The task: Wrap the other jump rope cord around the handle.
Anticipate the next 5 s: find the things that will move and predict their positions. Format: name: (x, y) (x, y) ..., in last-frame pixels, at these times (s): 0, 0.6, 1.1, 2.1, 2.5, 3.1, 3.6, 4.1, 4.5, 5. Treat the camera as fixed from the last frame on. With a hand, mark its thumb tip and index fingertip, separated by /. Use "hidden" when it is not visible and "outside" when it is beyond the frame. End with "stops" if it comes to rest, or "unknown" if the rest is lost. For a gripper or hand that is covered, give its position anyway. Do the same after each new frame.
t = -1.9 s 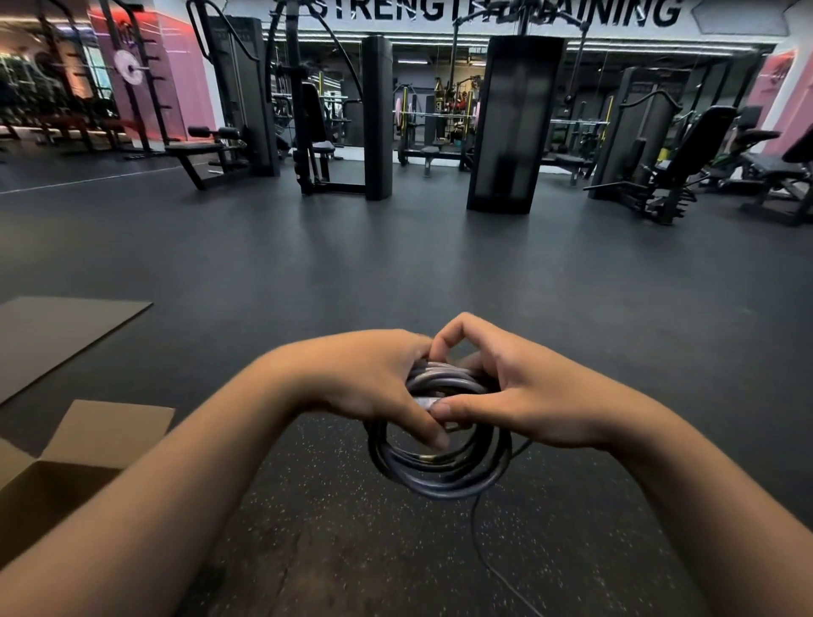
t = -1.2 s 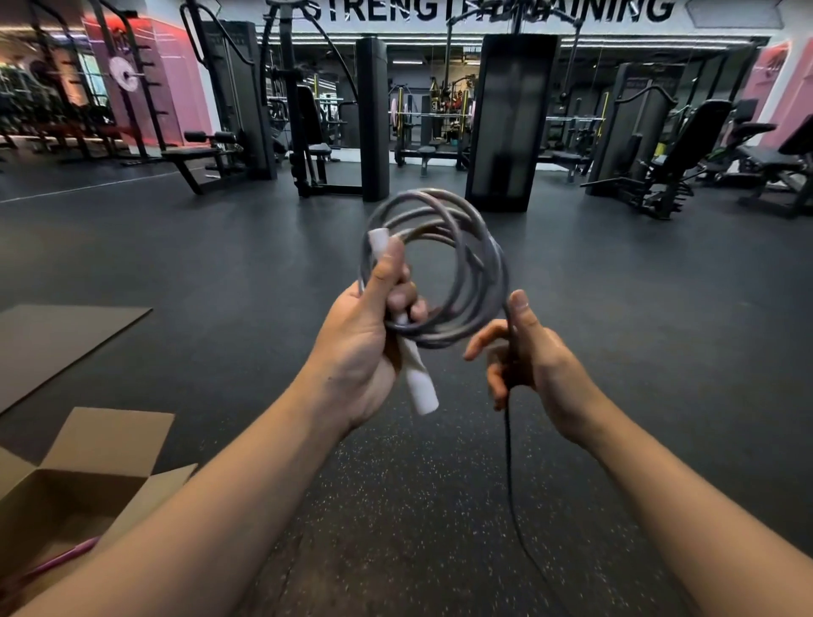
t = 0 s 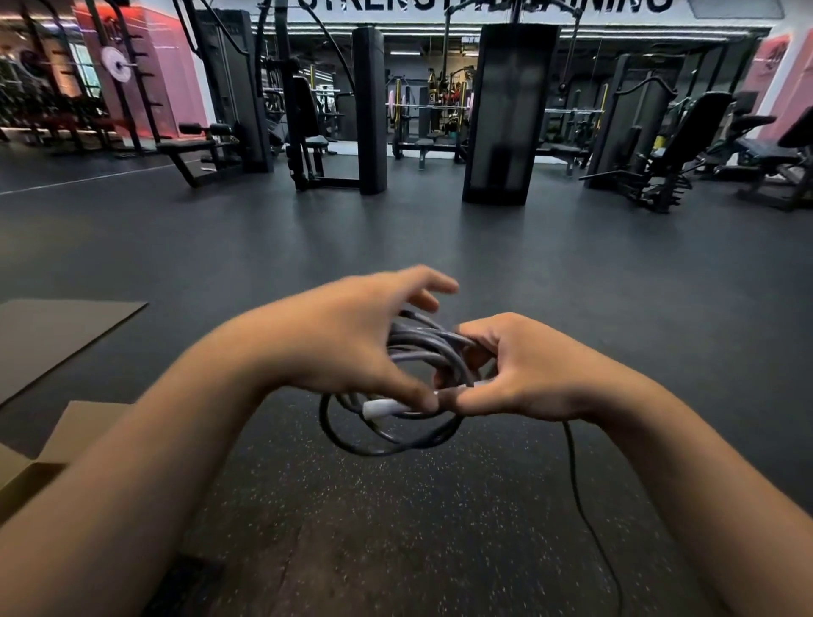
grey jump rope with white handle: (404, 382) (435, 382) (436, 311) (442, 383) (400, 275) (419, 284) (418, 395) (422, 377) (428, 317) (444, 360)
left hand: (436, 412)/(462, 302) (454, 375)/(451, 354) (437, 287)/(428, 296) (461, 355)/(433, 364) (377, 250)/(393, 293) (430, 311)/(413, 286) (444, 430)/(460, 341) (451, 371)/(448, 356) (438, 286)/(430, 289) (379, 275)/(319, 177)
right hand: (449, 405)/(458, 388) (529, 250)/(486, 308) (441, 314)/(447, 293) (478, 281)/(462, 304) (448, 312)/(406, 323) (436, 329)/(438, 327) (455, 401)/(462, 386) (517, 249)/(481, 300) (425, 333)/(440, 311) (451, 359)/(455, 345)

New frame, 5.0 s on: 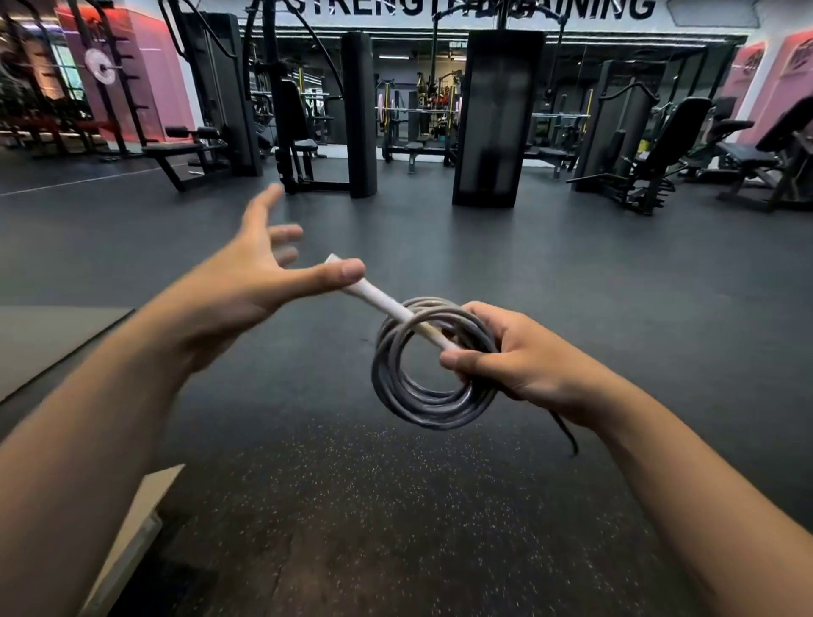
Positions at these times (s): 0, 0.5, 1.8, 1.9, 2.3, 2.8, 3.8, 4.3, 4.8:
grey jump rope with white handle: (433, 363) (430, 430) (416, 286) (418, 291) (411, 299) (398, 413) (399, 396) (387, 359) (255, 397)
left hand: (368, 281)/(309, 184) (430, 420)/(418, 404) (406, 283)/(422, 316) (405, 293)/(425, 326) (407, 291)/(376, 241) (438, 432)/(445, 368) (434, 385)/(427, 369) (414, 335)/(408, 326) (294, 379)/(290, 353)
right hand: (440, 362)/(444, 348) (422, 391)/(429, 349) (410, 335)/(402, 329) (405, 339)/(402, 342) (426, 348)/(434, 346) (434, 409)/(452, 406) (492, 319)/(459, 358) (437, 320)/(416, 321) (304, 346)/(299, 363)

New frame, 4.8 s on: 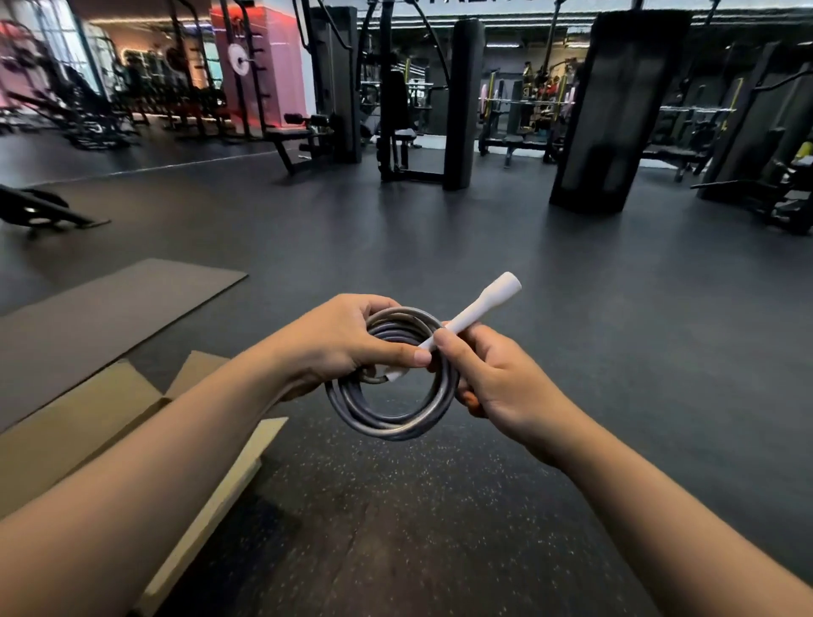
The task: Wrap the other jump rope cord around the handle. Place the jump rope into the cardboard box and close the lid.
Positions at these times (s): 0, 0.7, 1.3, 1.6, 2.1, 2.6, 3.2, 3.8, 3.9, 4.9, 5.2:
grey jump rope with white handle: (396, 371) (59, 437) (155, 481) (173, 501) (166, 510) (155, 482) stops
cardboard box: (159, 464) (159, 464) (159, 464) (159, 464) (159, 464) (159, 464) (153, 485) (155, 491) (156, 495) (155, 491) (150, 484)
left hand: (422, 360)/(416, 334) (41, 424)/(61, 411) (130, 493)/(130, 494) (154, 525)/(130, 526) (140, 516)/(110, 536) (103, 463)/(63, 462) (27, 527)/outside (133, 471)/(96, 462) (137, 481)/(97, 476) (112, 485)/(65, 488) (54, 442)/outside
right hand: (435, 330)/(425, 345) (130, 391)/(136, 414) (173, 458)/(176, 468) (178, 484)/(189, 485) (168, 488)/(190, 479) (157, 411)/(172, 409) (207, 392)/(228, 373) (157, 443)/(160, 432) (164, 451)/(161, 441) (171, 455)/(149, 440) (187, 462)/(161, 451)

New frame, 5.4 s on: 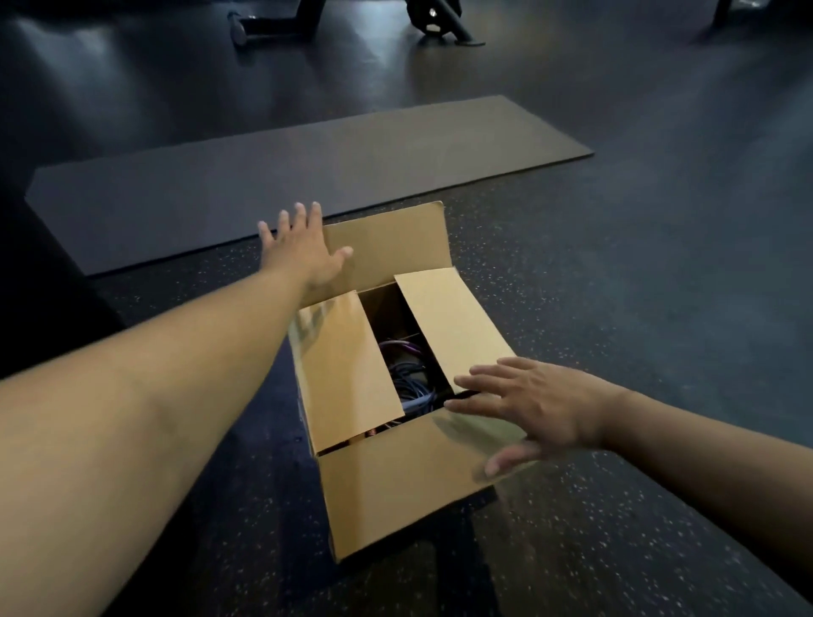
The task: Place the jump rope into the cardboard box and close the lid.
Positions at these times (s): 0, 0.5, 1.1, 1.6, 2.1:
cardboard box: (404, 379) (399, 359) (406, 354) (405, 362) (406, 364)
left hand: (350, 248)/(316, 208) (391, 274)/(363, 261) (397, 347)/(385, 315) (397, 360)/(373, 324) (394, 354)/(380, 318)
right hand: (486, 469)/(446, 397) (467, 413)/(444, 365) (410, 346)/(403, 302) (410, 351)/(397, 315) (410, 347)/(398, 314)

